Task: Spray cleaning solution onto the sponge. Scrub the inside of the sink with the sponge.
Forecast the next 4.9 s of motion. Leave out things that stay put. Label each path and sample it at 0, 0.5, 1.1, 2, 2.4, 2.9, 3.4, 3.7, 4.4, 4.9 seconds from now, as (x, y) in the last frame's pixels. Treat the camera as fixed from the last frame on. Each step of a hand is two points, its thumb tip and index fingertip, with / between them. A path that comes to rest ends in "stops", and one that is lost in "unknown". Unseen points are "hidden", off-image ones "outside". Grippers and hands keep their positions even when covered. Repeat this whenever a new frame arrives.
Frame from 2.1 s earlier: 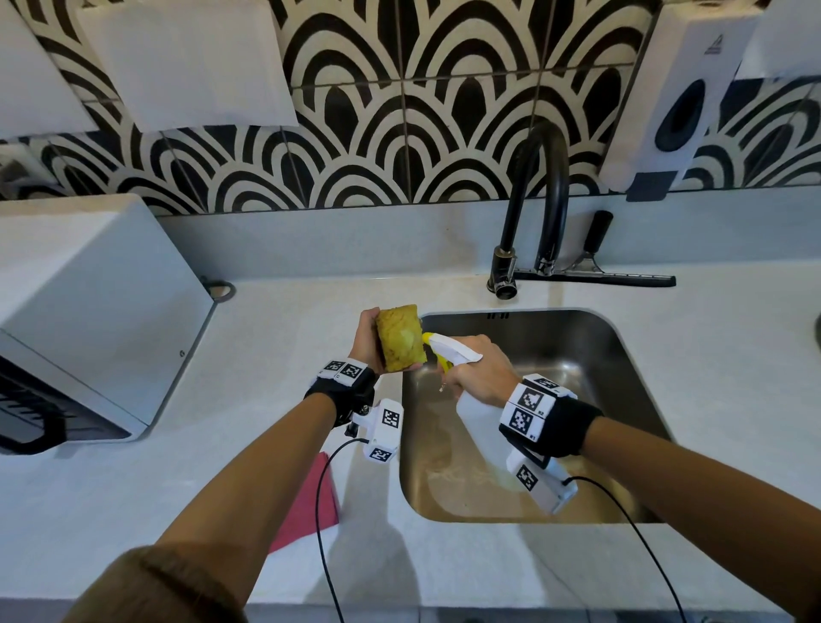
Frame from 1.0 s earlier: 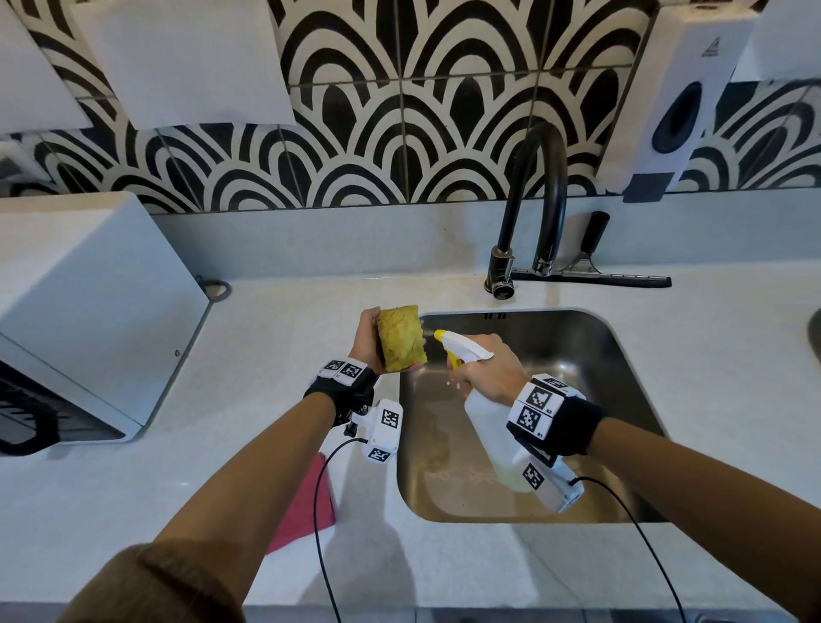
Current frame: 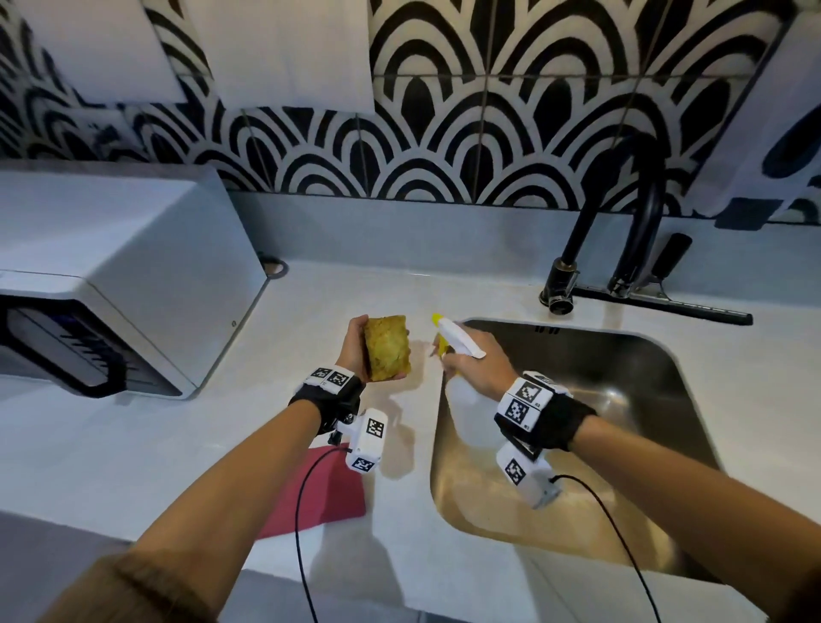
yellow sponge: (387, 348) (305, 355) (316, 364) (529, 451) (584, 445) (574, 424) (527, 373) (510, 343) (453, 340) (472, 339)
spray bottle with white and yellow trigger: (470, 393) (381, 353) (376, 363) (377, 355) stops
left hand: (370, 315)/(408, 331) (283, 326)/(323, 336) (295, 333)/(336, 347) (506, 413)/(530, 435) (563, 405)/(585, 426) (490, 394)/(476, 368) (459, 363)/(441, 334) (459, 356)/(442, 330) (453, 352)/(442, 330) (452, 337)/(445, 319)
right hand: (444, 366)/(435, 348) (355, 308)/(364, 305) (356, 369)/(369, 335) (553, 447)/(544, 439) (575, 439)/(561, 436) (564, 409)/(564, 416) (528, 371)/(536, 368) (508, 354)/(516, 347) (450, 352)/(453, 337) (473, 343)/(484, 332)

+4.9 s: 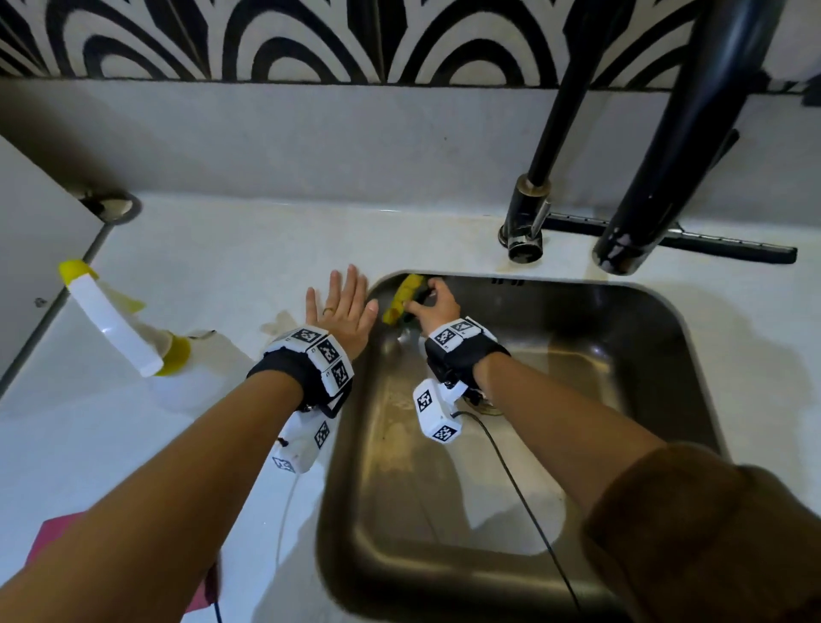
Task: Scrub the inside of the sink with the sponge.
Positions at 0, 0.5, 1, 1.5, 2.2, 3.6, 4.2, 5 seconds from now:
yellow sponge: (405, 298) (359, 369) (389, 335) (346, 432) (345, 432) (382, 391) (342, 466) (345, 528)
left hand: (368, 304)/(360, 275) (370, 299)/(362, 272) (362, 304)/(358, 278) (364, 309)/(358, 279) (352, 329)/(346, 299) (355, 327)/(348, 299) (360, 327)/(350, 299) (362, 359)/(344, 321)
right hand: (406, 305)/(422, 286) (366, 374)/(359, 339) (396, 351)/(397, 327) (361, 433)/(357, 417) (351, 438)/(346, 416) (385, 373)/(386, 379) (364, 480)/(355, 463) (359, 533)/(350, 522)

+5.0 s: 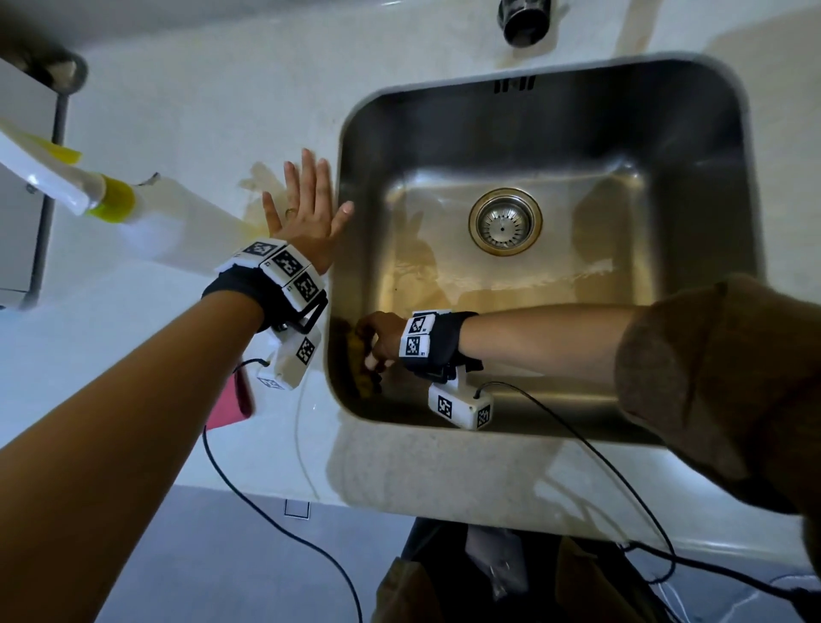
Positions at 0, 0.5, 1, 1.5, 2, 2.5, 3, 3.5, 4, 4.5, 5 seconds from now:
yellow sponge: (362, 362) (385, 355) (357, 383) (412, 403) (365, 387) (467, 404) (417, 404) (378, 400) (449, 414) (562, 409) (417, 401)
left hand: (347, 203)/(323, 163) (348, 229)/(324, 182) (331, 342)/(301, 299) stops
right hand: (374, 365)/(366, 357) (394, 352)/(371, 335) (372, 378)/(358, 356) (413, 389)/(380, 389) (375, 378)/(368, 380) (467, 407)/(449, 413) (428, 401)/(402, 396) (392, 376)/(362, 378) (451, 418)/(432, 420) (556, 404)/(539, 416) (426, 391)/(405, 397)

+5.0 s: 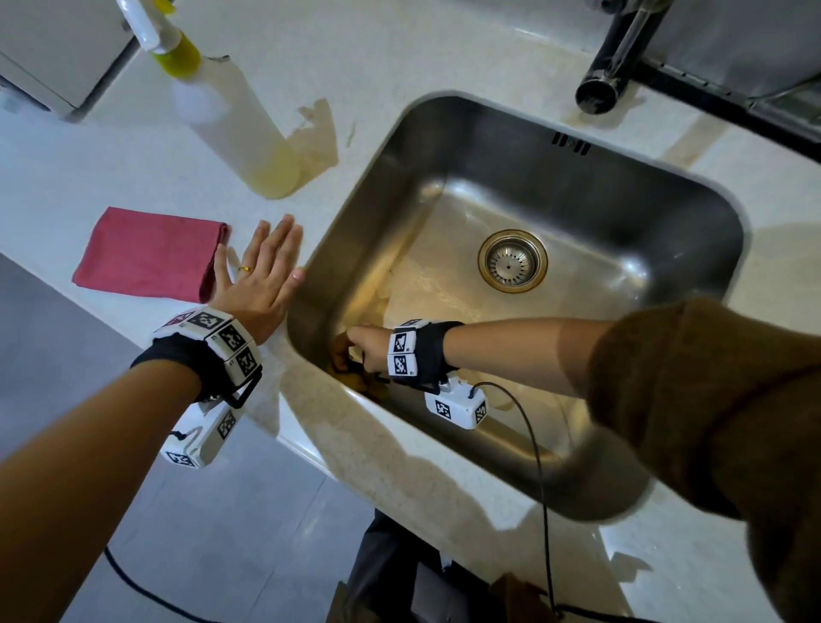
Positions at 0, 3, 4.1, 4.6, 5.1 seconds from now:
yellow sponge: (355, 369) (540, 300) (679, 239) (716, 257) (703, 256)
left hand: (300, 269)/(300, 226) (545, 283)/(539, 285) (683, 232)/(680, 244) (717, 258)/(712, 241) (685, 264)/(695, 243)
right hand: (367, 364)/(347, 361) (623, 335)/(638, 327) (706, 335)/(766, 296) (685, 342)/(767, 296) (706, 336)/(762, 296)

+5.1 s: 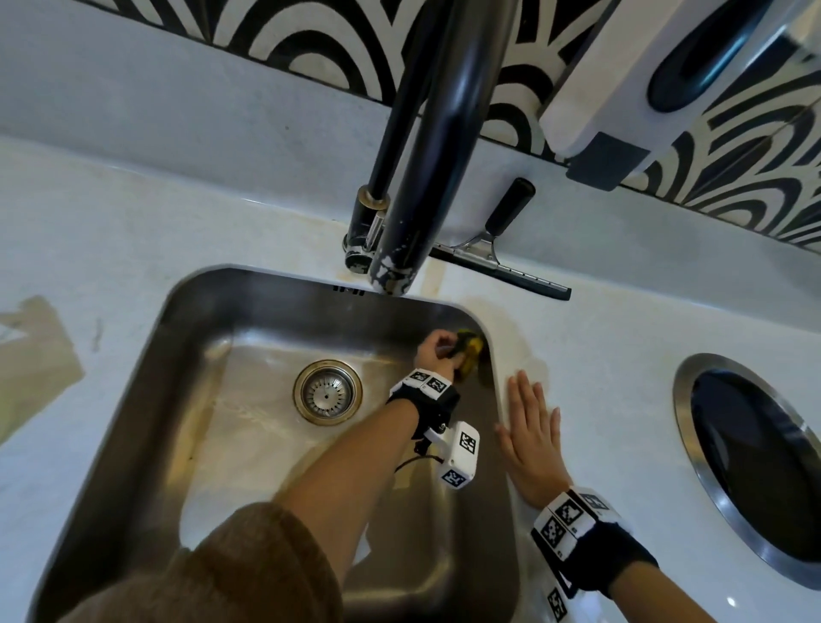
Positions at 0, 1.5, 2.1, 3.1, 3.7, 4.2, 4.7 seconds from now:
yellow sponge: (467, 352) (470, 379) (479, 447) (486, 593) (481, 592) outside (430, 392)
left hand: (459, 360)/(459, 344) (454, 388)/(458, 375) (470, 453)/(469, 432) (486, 609)/(498, 595) (482, 580)/(497, 574) outside (426, 393)/(424, 383)

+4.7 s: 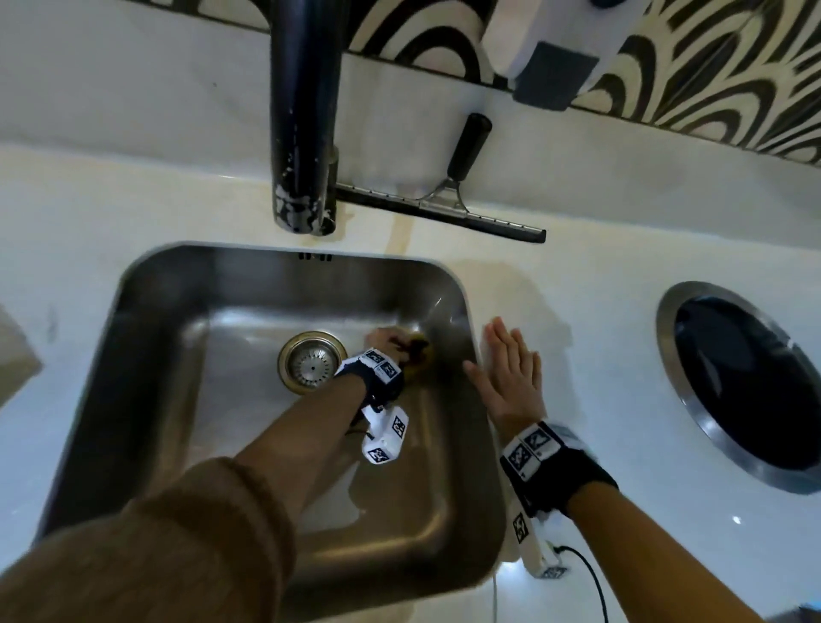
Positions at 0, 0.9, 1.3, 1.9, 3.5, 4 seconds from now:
yellow sponge: (414, 352) (435, 353) (429, 328) (436, 388) (322, 493) (286, 474)
left hand: (409, 353)/(407, 344) (431, 356)/(432, 345) (423, 330)/(427, 320) (438, 390)/(441, 377) (327, 462)/(327, 482) (291, 468)/(297, 450)
right hand: (471, 366)/(489, 323) (465, 369)/(487, 324) (466, 367)/(488, 323) (466, 370)/(487, 325) (397, 392)/(392, 372) (298, 483)/(313, 438)

